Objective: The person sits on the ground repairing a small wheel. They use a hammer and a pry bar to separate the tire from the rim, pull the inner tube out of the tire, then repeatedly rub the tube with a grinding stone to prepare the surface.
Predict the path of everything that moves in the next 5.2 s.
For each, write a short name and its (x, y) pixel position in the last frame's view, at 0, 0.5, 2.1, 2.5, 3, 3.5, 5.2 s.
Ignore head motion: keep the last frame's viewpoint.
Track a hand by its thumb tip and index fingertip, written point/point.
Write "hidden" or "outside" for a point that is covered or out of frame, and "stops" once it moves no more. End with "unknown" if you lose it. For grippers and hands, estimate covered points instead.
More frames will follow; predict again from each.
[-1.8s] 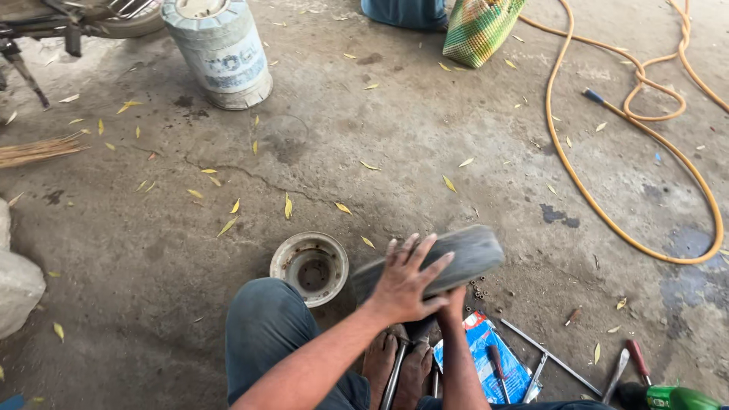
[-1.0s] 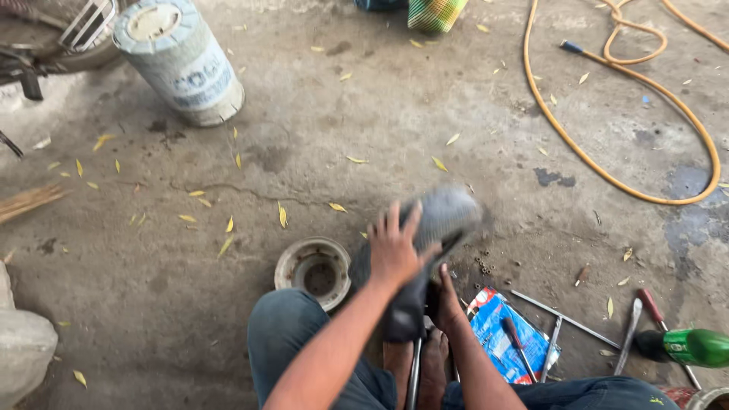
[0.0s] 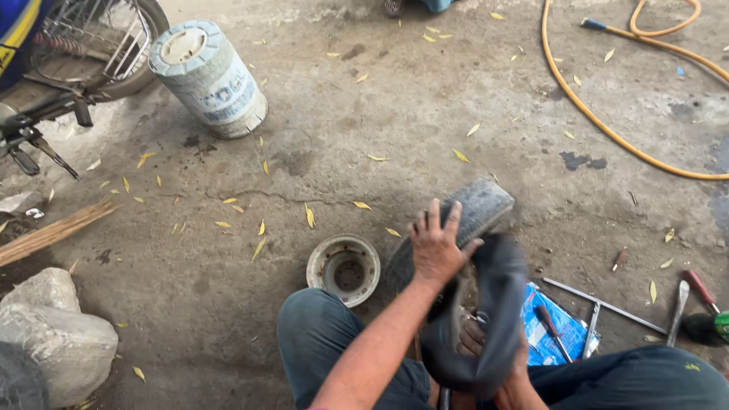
small rubber tire: (449, 236) (447, 232) (412, 253) stops
black inner tube: (481, 319) (542, 344) (391, 238) (384, 246) (385, 245) (386, 246) (393, 238)
left hand: (481, 241)/(456, 202) (458, 235)/(450, 193) (350, 214)/(336, 219) (382, 231)/(374, 221) (406, 244)/(401, 232) (410, 251)/(403, 237) (373, 207)/(364, 203)
right hand: (517, 315)/(479, 316) (588, 327)/(538, 315) (563, 321)/(556, 325) (584, 307)/(578, 310) (504, 322)/(513, 326) (493, 328)/(494, 321) (594, 264)/(605, 264)

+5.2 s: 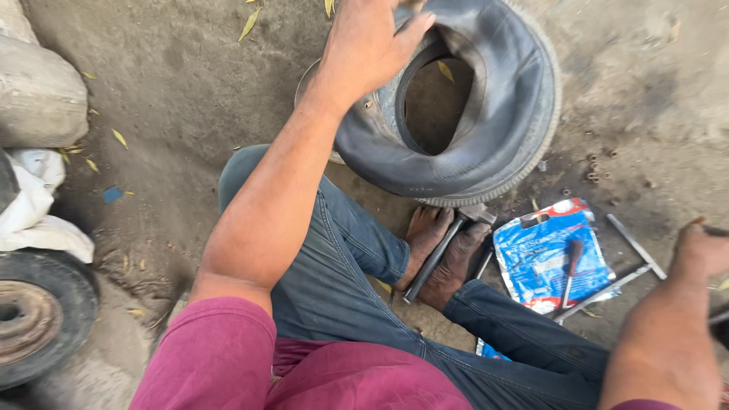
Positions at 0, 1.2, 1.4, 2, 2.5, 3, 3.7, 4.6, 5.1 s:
black inner tube: (439, 97) (460, 88) (505, 141) (506, 154) (505, 152) (504, 154) (498, 150) (494, 154) (492, 156)
small valve core tool: hidden (565, 211) (550, 202) (535, 201) (538, 200) (549, 197) (552, 199) (544, 204) (557, 199)
left hand: (427, 23)/(415, 8) (479, 135)/(478, 128) (515, 199)/(551, 162) (511, 213)/(545, 181) (513, 209)/(545, 177) (517, 209)/(534, 196) (516, 206)/(521, 196) (514, 211)/(513, 201) (516, 204)/(526, 191)
right hand: (695, 210)/(709, 215) (563, 214)/(564, 198) (545, 205)/(547, 199) (524, 207)/(529, 203) (524, 206)/(530, 200) (536, 202)/(546, 197) (552, 203)/(562, 198) (527, 196)/(548, 210) (544, 200)/(559, 199)

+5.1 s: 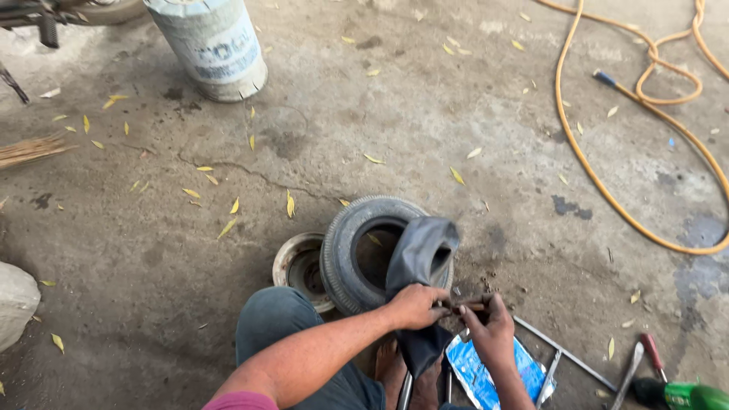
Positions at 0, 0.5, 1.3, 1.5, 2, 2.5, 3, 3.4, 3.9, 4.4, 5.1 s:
right hand: (462, 307)/(471, 304) (460, 306)/(468, 300) (461, 306)/(458, 300) (461, 306)/(462, 299) (460, 302)/(462, 305) (459, 306)/(454, 302) (457, 305)/(461, 303) (450, 311)/(451, 306) (455, 304)/(460, 306) (455, 310)/(452, 302) (449, 309)/(457, 309)

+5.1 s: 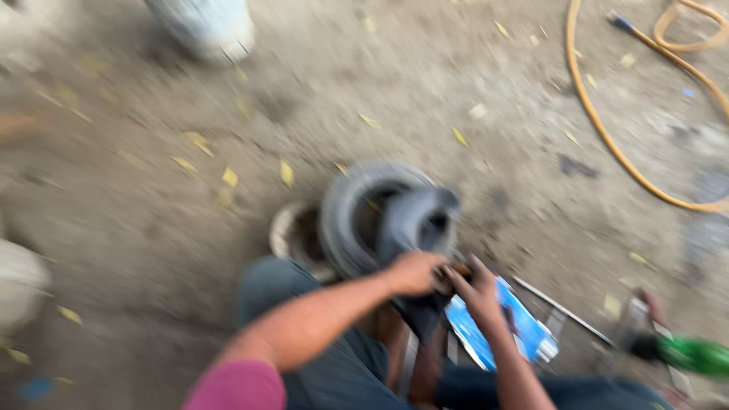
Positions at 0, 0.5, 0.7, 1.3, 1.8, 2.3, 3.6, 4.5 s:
black inner tube: (417, 251) (411, 251) (412, 252) (410, 236) (508, 276) (456, 210) (433, 250) (356, 101)
small valve core tool: (458, 271) (449, 269) (523, 256) hidden hidden hidden hidden hidden
left hand: (441, 285)/(444, 270) (434, 283)/(436, 274) (434, 284)/(433, 276) (434, 248)/(428, 244) (425, 223)/(415, 229) (433, 166)/(461, 161) (416, 243)/(417, 247) (337, 0)/(319, 77)
right hand: (449, 271)/(457, 271) (453, 268)/(459, 268) (504, 259)/(507, 261) (431, 270)/(435, 271) (569, 254)/(547, 252) (512, 232)/(510, 249) (474, 292)/(479, 293) outside

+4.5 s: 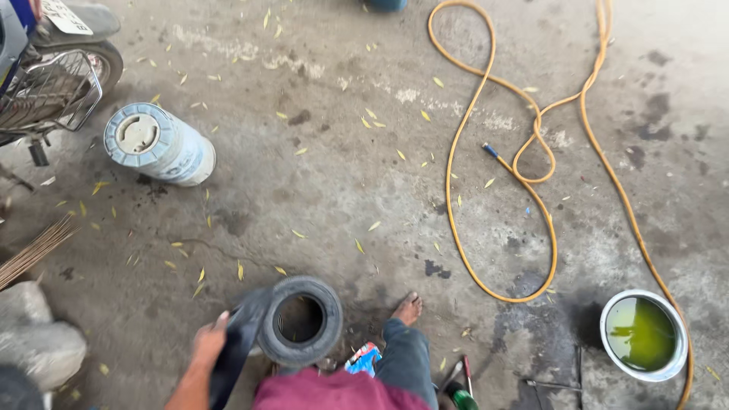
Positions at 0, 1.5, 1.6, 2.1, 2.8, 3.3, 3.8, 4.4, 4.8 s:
black inner tube: (239, 345) (373, 192) (375, 205) (403, 242) (393, 145) (407, 85) (398, 90) (408, 88) (399, 90)
orange air hose with blue nozzle: (530, 159) (530, 159) (530, 159) (514, 169) (541, 78) (530, 41) (525, 37) (528, 46) (526, 43)
left hand: (230, 302)/(228, 319) (367, 185)/(357, 202) (372, 198)/(361, 214) (388, 225)/(383, 238) (382, 143)/(382, 144) (385, 75)/(397, 85) (382, 56)/(390, 82) (389, 43)/(396, 73) (386, 48)/(396, 81)
right hand: (426, 382)/(425, 390) (526, 194)/(526, 203) (515, 171)/(517, 177) (483, 139)/(496, 135) (470, 155)/(474, 165) (427, 99)/(418, 108) (415, 103)/(406, 105) (413, 132)/(408, 128) (409, 129)/(403, 121)

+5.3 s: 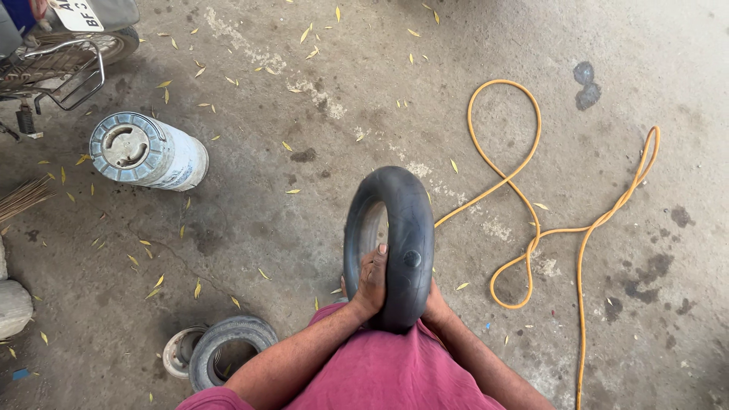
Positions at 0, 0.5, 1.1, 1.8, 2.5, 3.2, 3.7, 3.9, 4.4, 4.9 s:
black inner tube: (390, 248) (415, 251) (425, 251) (456, 245) (442, 235) (436, 234) (435, 232) (434, 231) (431, 227) (428, 225)
left hand: (381, 248)/(391, 268) (396, 253)/(409, 268) (403, 255)/(410, 271) (426, 308)/(425, 248) (400, 308)/(409, 250) (382, 301)/(407, 257) (377, 301)/(405, 262) (377, 301)/(404, 259) (373, 305)/(396, 257) (369, 301)/(390, 253)
right hand: (402, 282)/(399, 264) (411, 292)/(408, 279) (415, 301)/(413, 286) (463, 275)/(447, 267) (441, 271)/(434, 262) (426, 271)/(422, 260) (421, 277)/(420, 257) (422, 272)/(422, 249) (416, 288)/(421, 261) (414, 283)/(417, 259)

